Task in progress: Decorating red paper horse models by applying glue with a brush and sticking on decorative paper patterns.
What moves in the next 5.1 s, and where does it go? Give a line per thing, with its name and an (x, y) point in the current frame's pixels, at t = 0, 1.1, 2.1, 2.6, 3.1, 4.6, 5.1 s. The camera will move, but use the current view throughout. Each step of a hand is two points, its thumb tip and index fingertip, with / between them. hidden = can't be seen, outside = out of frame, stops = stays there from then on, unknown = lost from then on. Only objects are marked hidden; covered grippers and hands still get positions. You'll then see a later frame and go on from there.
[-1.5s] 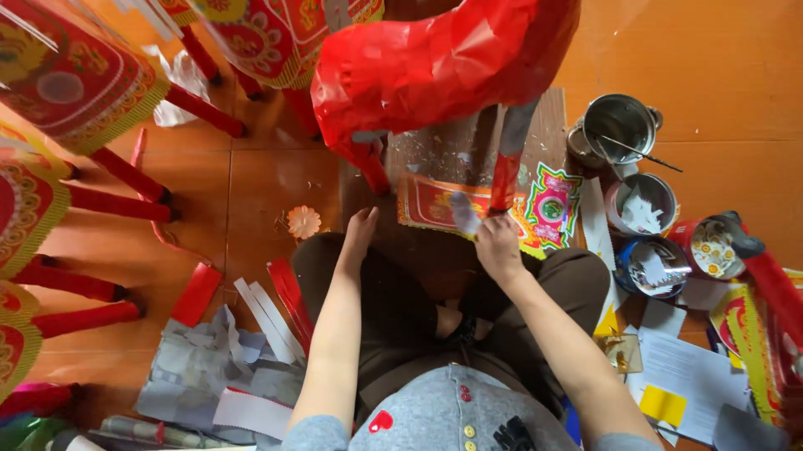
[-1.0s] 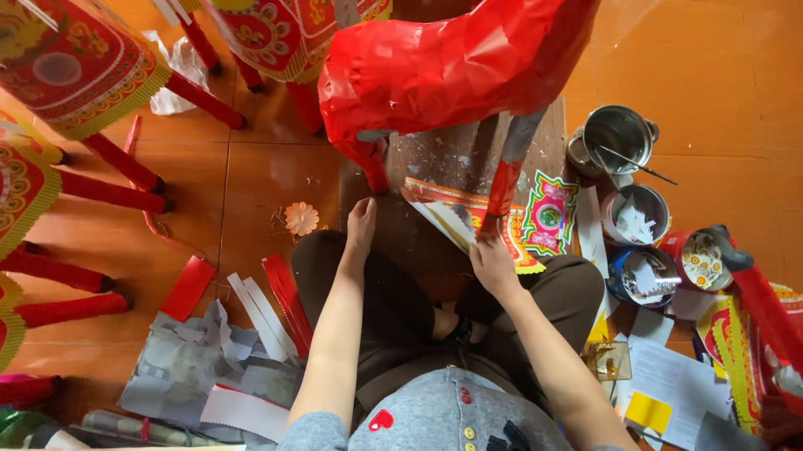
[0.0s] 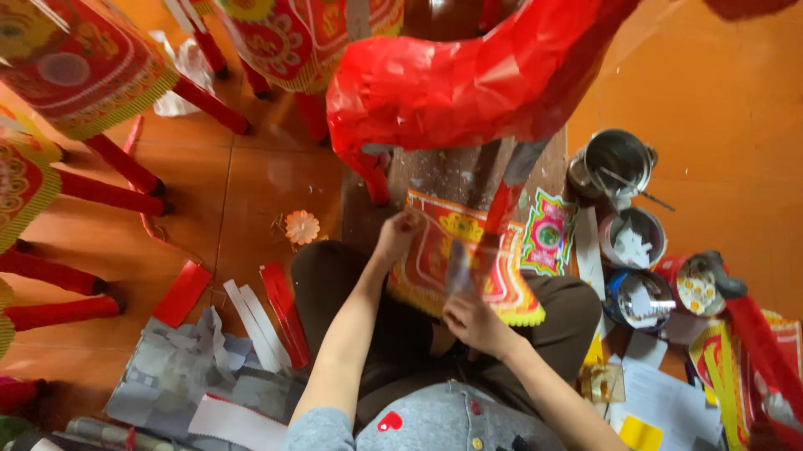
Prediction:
red and yellow paper saddle panel with grey patch: (462, 261) (443, 184) (446, 166) (449, 170) (449, 173) (456, 164) (460, 160)
left hand: (422, 228)/(420, 222) (335, 120)/(332, 128) (350, 126)/(334, 111) (467, 95)/(452, 67) (464, 97)/(449, 67) (352, 160)/(331, 133) (263, 280)/(263, 282)
right hand: (446, 312)/(447, 309) (529, 144)/(532, 143) (545, 138)/(558, 141) (542, 140)/(576, 126) (520, 140)/(623, 54) (473, 136)/(426, 96) (467, 286)/(472, 287)

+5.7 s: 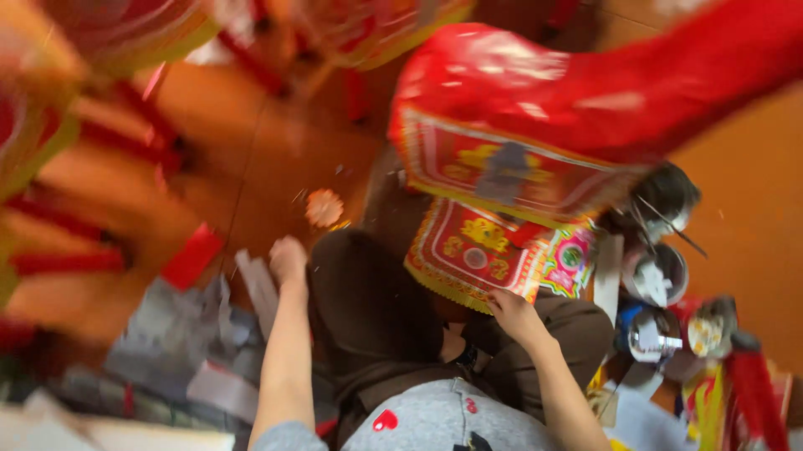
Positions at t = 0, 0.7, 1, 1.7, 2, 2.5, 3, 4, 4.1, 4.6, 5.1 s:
red paper horse model: (565, 106) (565, 106) (565, 106) (565, 106) (565, 106) (565, 106) (565, 106) (565, 106) (539, 112) (540, 124) (625, 192)
red and yellow paper saddle panel with grey patch: (508, 175) (508, 175) (508, 175) (508, 175) (508, 175) (508, 175) (508, 175) (508, 175) (508, 175) (504, 189) (624, 273)
red paper strip with white back: hidden hidden (359, 236) (458, 263) (424, 253) (433, 251) (453, 253) (392, 248) (373, 252) (388, 248) (406, 243)
thin wooden glue brush: hidden (641, 221) (615, 223) (619, 296) (489, 280) (473, 274) (473, 284) (669, 247) stops
right hand: (487, 301)/(491, 301) (649, 240)/(645, 233) (623, 241)/(622, 232) (620, 308)/(610, 307) (511, 325)/(502, 298) (500, 312)/(490, 294) (508, 319)/(496, 302) (455, 236)/(472, 201) (436, 215)/(460, 187) (410, 191)/(422, 174) (460, 276)/(468, 279)

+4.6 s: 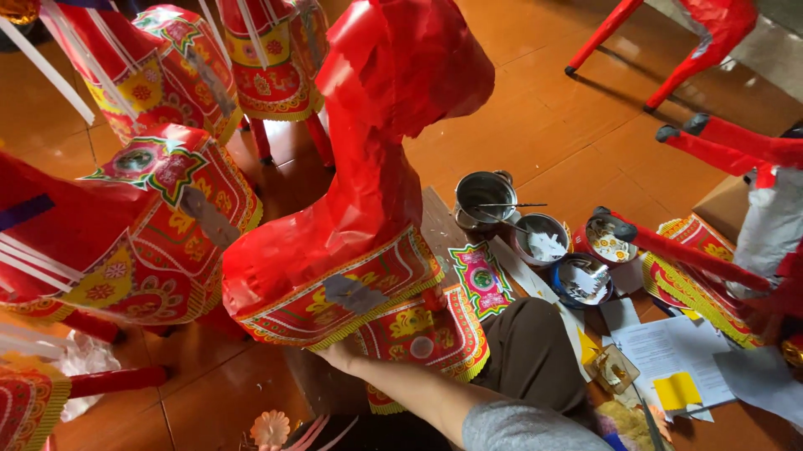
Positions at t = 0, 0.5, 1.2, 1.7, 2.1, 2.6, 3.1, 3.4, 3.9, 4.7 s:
red paper horse model: (345, 232) (410, 238) (407, 248) (415, 243) (420, 232) (419, 243) (421, 250) (415, 252) (396, 243) (339, 219)
red and yellow paper saddle panel with grey patch: (351, 294) (440, 290) hidden hidden hidden hidden hidden hidden (436, 285) (348, 293)
red paper strip with white back: (291, 421) (290, 406) (331, 358) (375, 293) (375, 295) hidden hidden hidden hidden hidden
right hand: (303, 351)/(303, 330) (376, 383)/(385, 379) (406, 391)/(409, 377) (421, 377)/(411, 353) (429, 371)/(416, 338) (426, 377)/(416, 353) (422, 370)/(422, 359) (417, 376)/(416, 352) (381, 388)/(389, 377) (408, 289)/(423, 282)

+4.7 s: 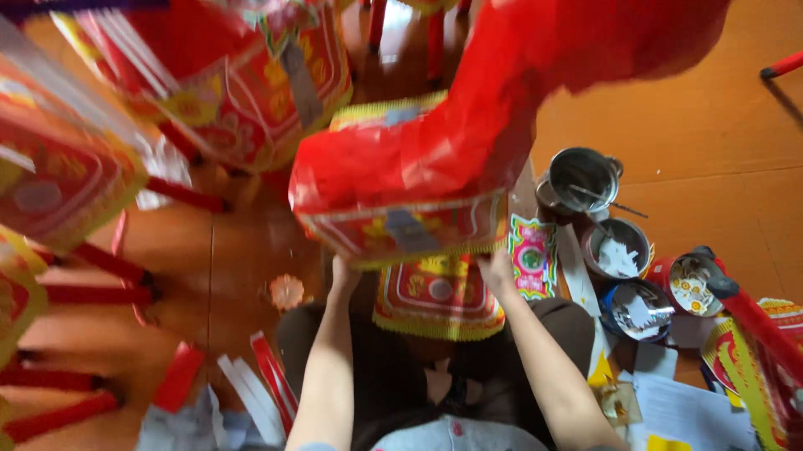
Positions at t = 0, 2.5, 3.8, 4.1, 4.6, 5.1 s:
bunch of thin white paper strips: (258, 395) (224, 403) (517, 212) (567, 130) (562, 125) (551, 110)
left hand: (368, 255)/(359, 250) (199, 371)/(202, 364) (511, 170)/(512, 105) (567, 58)/outside (595, 22)/outside (465, 112)/(390, 14)
right hand: (464, 252)/(481, 251) (502, 287)/(501, 280) (606, 126)/(632, 130) (618, 38)/(648, 27) (612, 33)/(677, 12) (667, 174)/(684, 165)

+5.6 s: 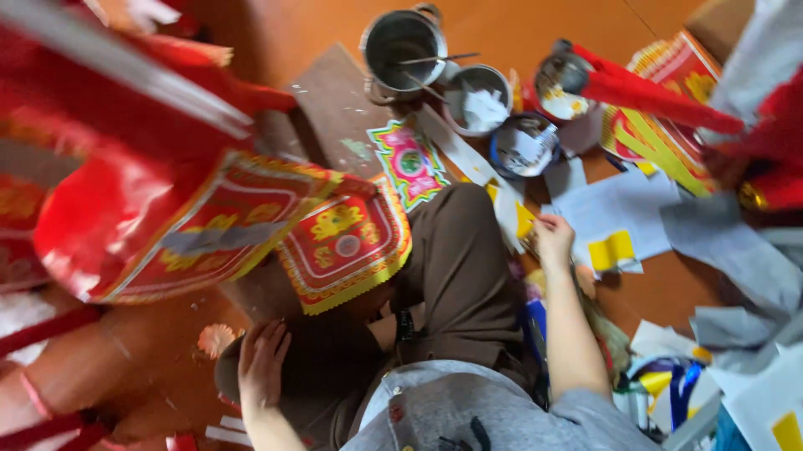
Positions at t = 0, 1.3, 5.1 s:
left hand: (262, 341)/(262, 324) (253, 325)/(260, 312) (343, 318)/(347, 298)
right hand: (536, 220)/(539, 215) (599, 221)/(595, 224) (388, 281)/(385, 281)

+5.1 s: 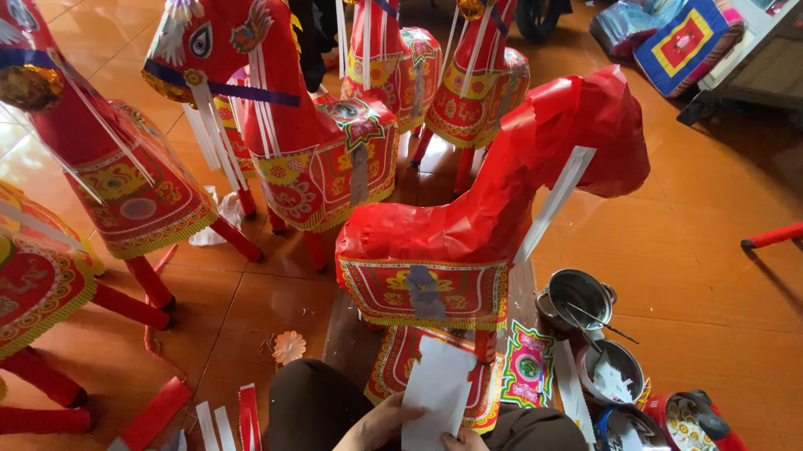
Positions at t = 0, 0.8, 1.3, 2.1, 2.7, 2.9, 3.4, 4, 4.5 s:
thin wooden glue brush: (586, 336) (579, 327) (569, 320) (552, 329) (572, 368) (537, 366) (427, 359) (411, 360) (431, 397)
white rectangular paper piece: (438, 391) (407, 389) (403, 379) (415, 399) (429, 375) (418, 371) (415, 369) (411, 364) (416, 373)
left hand: (425, 411)/(433, 402) (399, 413)/(402, 406) (395, 412)/(396, 405) (397, 407)/(403, 398) (407, 384)/(409, 375) (405, 387)/(404, 375) (406, 391)/(403, 381) (404, 388)/(403, 379) (410, 394)/(411, 390)
right hand: (441, 431)/(434, 430) (573, 338)/(589, 343) (565, 336)/(574, 324) (548, 343)/(544, 340) (566, 392)/(560, 391) (519, 427)/(510, 424) (441, 387)/(436, 368) (421, 381)/(415, 359) (447, 424)/(439, 405)

